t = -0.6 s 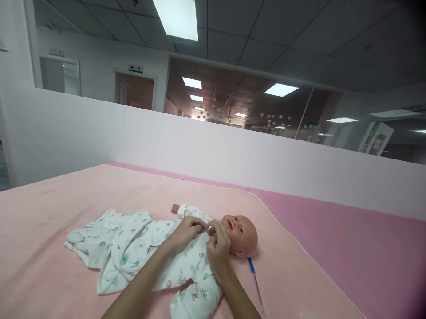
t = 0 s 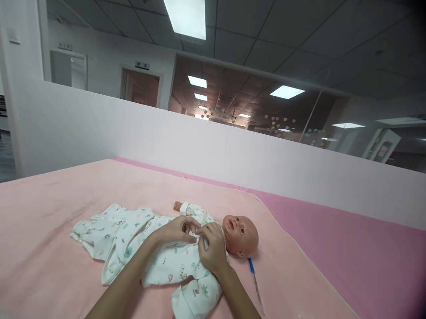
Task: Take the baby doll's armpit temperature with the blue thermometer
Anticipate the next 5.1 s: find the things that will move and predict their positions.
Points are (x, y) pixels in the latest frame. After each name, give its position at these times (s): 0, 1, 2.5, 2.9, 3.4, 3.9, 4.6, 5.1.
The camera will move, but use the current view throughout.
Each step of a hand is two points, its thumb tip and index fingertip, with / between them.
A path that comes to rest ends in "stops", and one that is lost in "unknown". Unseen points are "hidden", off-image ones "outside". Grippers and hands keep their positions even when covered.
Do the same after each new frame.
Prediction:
left hand: (196, 242)/(201, 232) (192, 241)/(203, 229) (192, 240)/(201, 225) (192, 239)/(196, 230) (196, 233)/(195, 229) (189, 229)/(187, 227) (174, 250)/(183, 236) (173, 247)/(182, 235)
right hand: (204, 238)/(197, 237) (203, 235)/(197, 236) (201, 234)/(196, 235) (198, 234)/(196, 233) (195, 237)/(194, 232) (197, 235)/(194, 236) (186, 236)/(186, 239) (187, 236)/(186, 239)

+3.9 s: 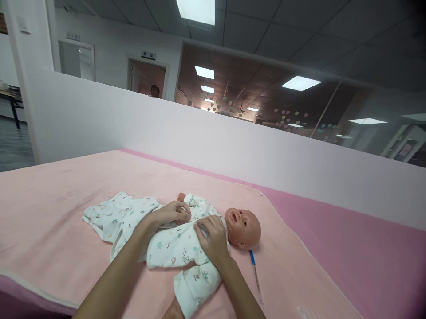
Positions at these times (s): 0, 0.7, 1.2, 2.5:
left hand: (192, 219)/(190, 217) (177, 238)/(186, 225) (176, 235)/(185, 224) (179, 232)/(186, 223)
right hand: (199, 225)/(197, 226) (189, 225)/(189, 228) stops

